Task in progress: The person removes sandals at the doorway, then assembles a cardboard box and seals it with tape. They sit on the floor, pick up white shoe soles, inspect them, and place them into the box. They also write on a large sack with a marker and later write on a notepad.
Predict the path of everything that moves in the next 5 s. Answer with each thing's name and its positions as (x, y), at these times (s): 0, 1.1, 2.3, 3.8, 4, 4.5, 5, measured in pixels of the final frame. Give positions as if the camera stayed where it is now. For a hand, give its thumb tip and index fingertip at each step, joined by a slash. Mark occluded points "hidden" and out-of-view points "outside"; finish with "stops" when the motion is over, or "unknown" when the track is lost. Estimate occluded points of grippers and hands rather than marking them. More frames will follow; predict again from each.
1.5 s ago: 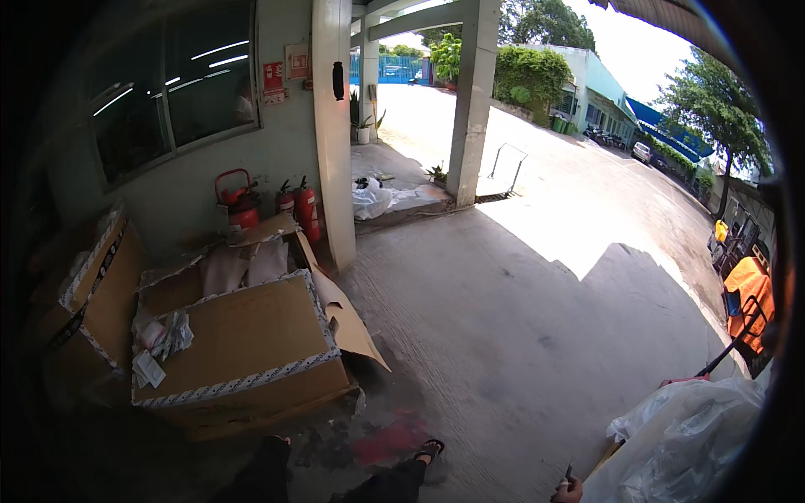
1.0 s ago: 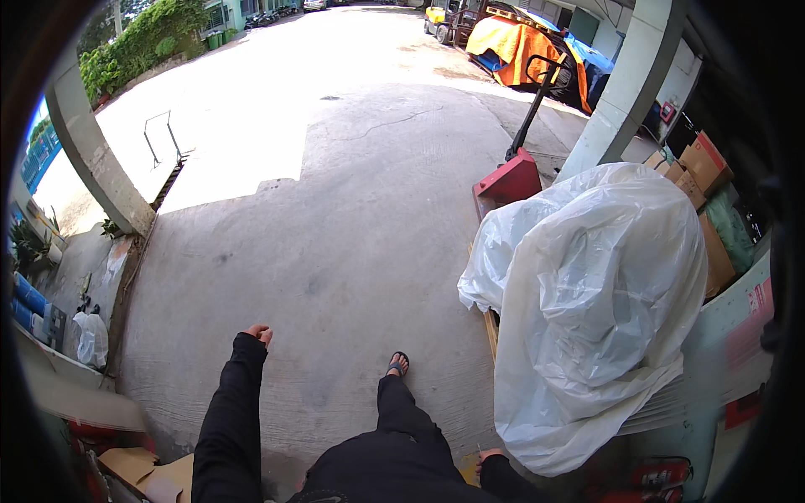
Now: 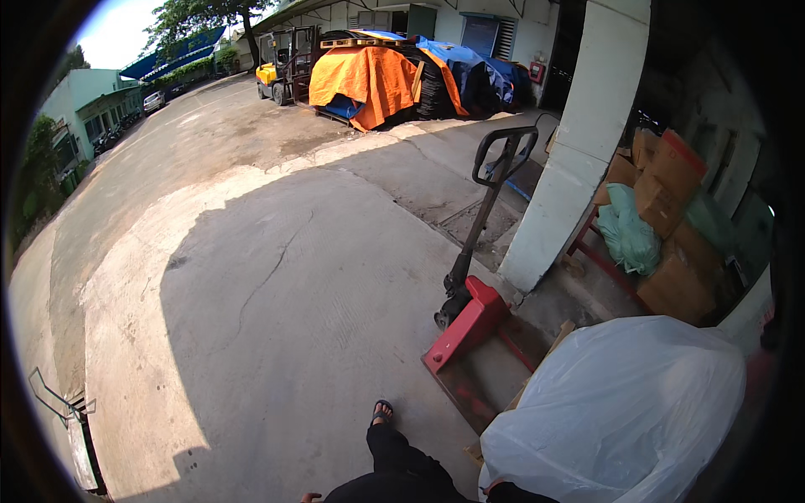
slim black and silver utility knife: hidden hidden (479, 136) (527, 130) (533, 121) (545, 104) (550, 104)
left hand: (318, 470)/(318, 473) (338, 218)/(334, 224) (434, 139)/(431, 142) (500, 112)/(499, 113) (509, 112)/(508, 113) (540, 102)/(541, 104) (549, 103)/(548, 104)
right hand: (480, 487)/(487, 489) (407, 226)/(413, 234) (477, 135)/(478, 139) (526, 128)/(526, 131) (531, 130)/(531, 132) (544, 103)/(545, 105) (568, 105)/(569, 106)

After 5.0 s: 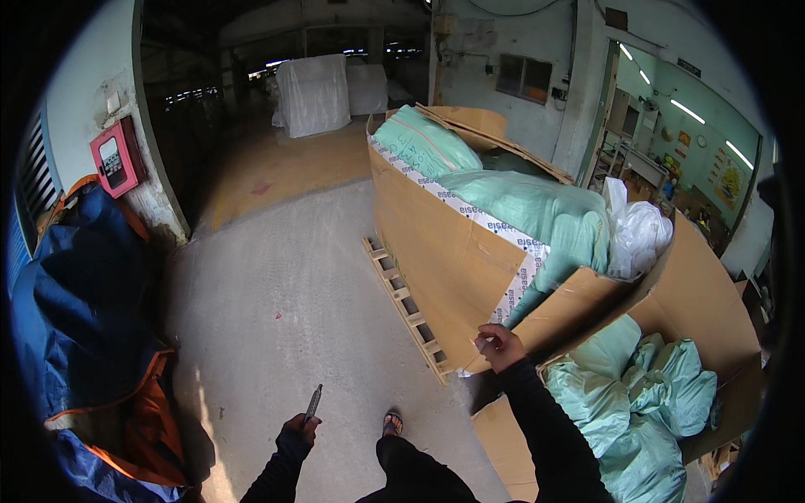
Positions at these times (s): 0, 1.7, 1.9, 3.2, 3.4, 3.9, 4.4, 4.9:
slim black and silver utility knife: (313, 404) (305, 177) (369, 141) hidden hidden hidden hidden hidden
brown cardboard box with handle slots: (491, 141) (483, 116) (491, 151) (519, 172) (519, 172) (519, 172) hidden hidden
left hand: (314, 425)/(317, 428) (310, 180)/(306, 180) (366, 142)/(363, 143) (499, 148)/(497, 152) (524, 152)/(523, 155) (575, 170)/(573, 173) (608, 181)/(604, 181) (633, 203)/(630, 205)
right hand: (477, 340)/(481, 332) (470, 112)/(475, 107) (437, 148)/(445, 151) (542, 160)/(541, 162) (563, 165)/(564, 168) (584, 182)/(581, 185) (595, 206)/(593, 208) (659, 245)/(658, 247)

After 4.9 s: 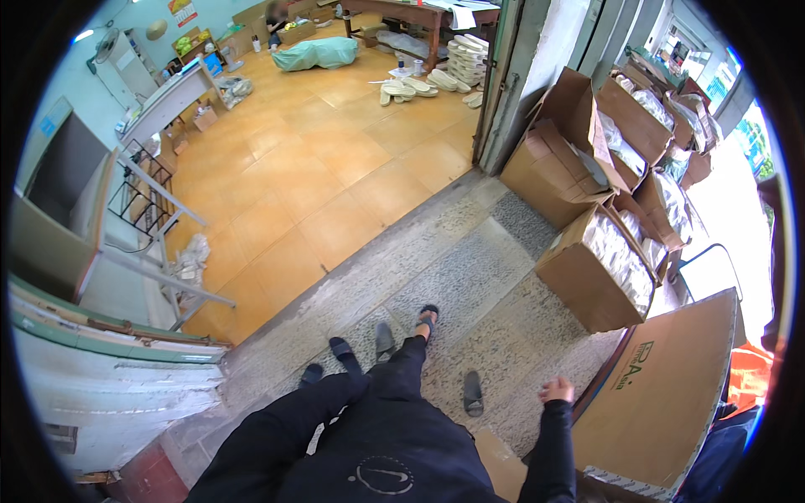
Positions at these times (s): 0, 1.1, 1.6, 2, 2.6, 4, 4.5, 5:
left hand: (378, 387)/(374, 389) (398, 243)/(396, 249) (398, 188)/(395, 190) (383, 153)/(381, 158) (358, 122)/(358, 127) (365, 110)/(361, 112) (429, 83)/(423, 83) (433, 103)/(433, 99)
right hand: (549, 383)/(547, 382) (497, 182)/(499, 186) (500, 174)/(503, 181) (510, 159)/(510, 165) outside (446, 102)/(447, 110) (437, 109)/(433, 118) (380, 146)/(377, 153)

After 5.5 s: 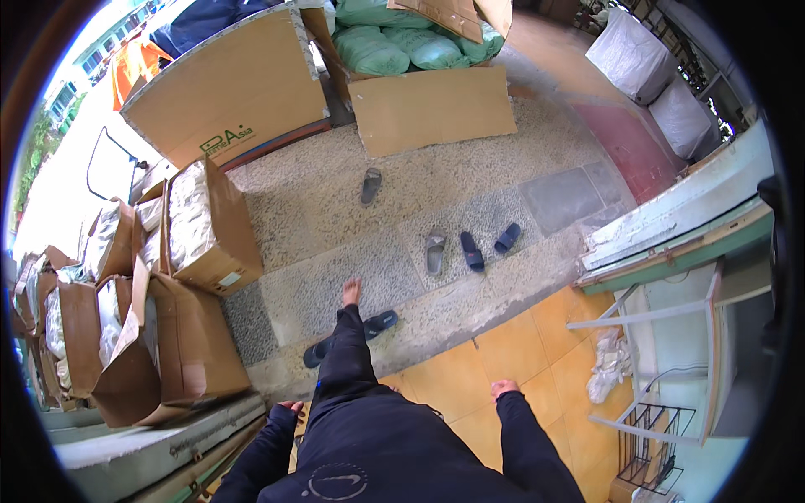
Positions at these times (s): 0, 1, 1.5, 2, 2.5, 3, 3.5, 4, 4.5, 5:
brown cardboard box with handle slots: (443, 14) (443, 14) (443, 14) (437, 4) outside outside (568, 46) (527, 244) outside outside
left hand: (300, 405)/(302, 408) (411, 96)/(408, 93) (428, 26)/(424, 31) (423, 15)/(419, 23) outside/(450, 2) outside outside (632, 173)/(633, 192) outside outside
right hand: (492, 385)/(493, 387) (503, 157)/(502, 159) (485, 188)/(485, 192) (484, 139)/(482, 147) (450, 143)/(445, 151) (457, 138)/(457, 142) (371, 230)/(359, 229) (324, 239)/(318, 243) (288, 304)/(284, 299) (277, 487)/(283, 480)

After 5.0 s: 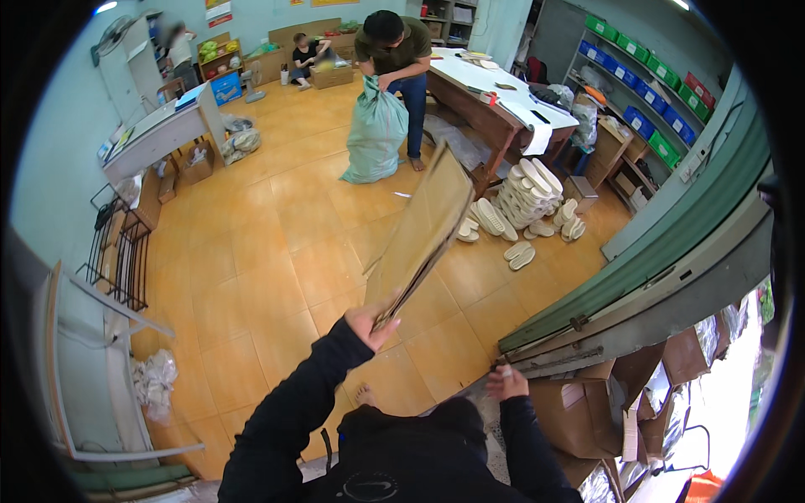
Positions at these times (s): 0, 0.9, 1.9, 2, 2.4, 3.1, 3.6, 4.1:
slim black and silver utility knife: (507, 372) hidden hidden hidden hidden hidden hidden (414, 249)
brown cardboard box with handle slots: (421, 233) (456, 237) (427, 213) (434, 214) (451, 214) (392, 196) (367, 201) (361, 239)
left hand: (395, 322)/(397, 294) (394, 307)/(391, 299) (365, 249)/(380, 279) (389, 244)/(396, 273) (408, 242)/(403, 250) (337, 297)/(330, 312) (321, 232)/(309, 244) (312, 239)/(301, 242)
right hand: (505, 366)/(498, 368) (482, 282)/(479, 262) (435, 252)/(434, 239) (435, 254)/(435, 243) (443, 244)/(439, 236) (448, 257)/(438, 246) (457, 284)/(447, 277) (415, 253)/(407, 236)

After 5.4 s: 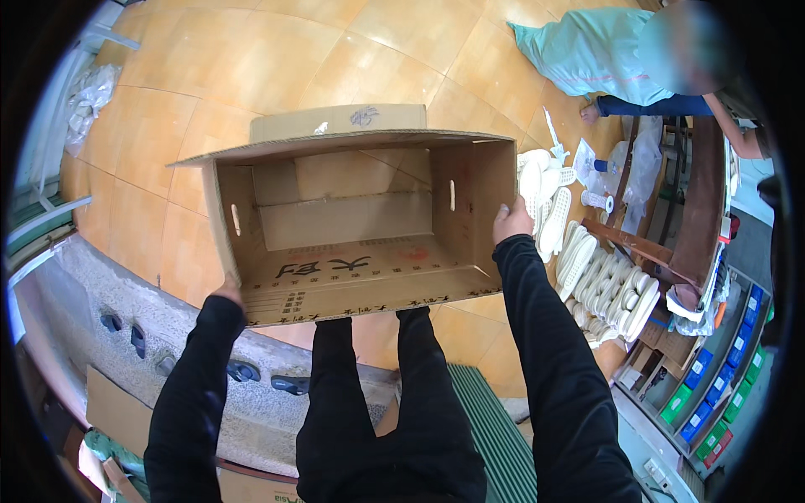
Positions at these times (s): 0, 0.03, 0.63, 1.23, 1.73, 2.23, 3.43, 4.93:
brown cardboard box with handle slots: (358, 220) (360, 219) (362, 226) (353, 184) (388, 191) (392, 201) (358, 199) (481, 216)
left hand: (233, 298)/(225, 278) (244, 294)/(235, 274) (383, 337)/(399, 313) (367, 291)/(385, 242) (404, 209)/(380, 154) (381, 230)/(372, 173) (264, 288)/(252, 264) (509, 258)/(494, 236)
right hand: (508, 206)/(516, 201) (507, 205)/(514, 198) (493, 219)/(503, 197) (453, 224)/(457, 216) (442, 261)/(450, 241) (433, 270)/(447, 247) (603, 286)/(622, 253) (584, 368)/(579, 366)

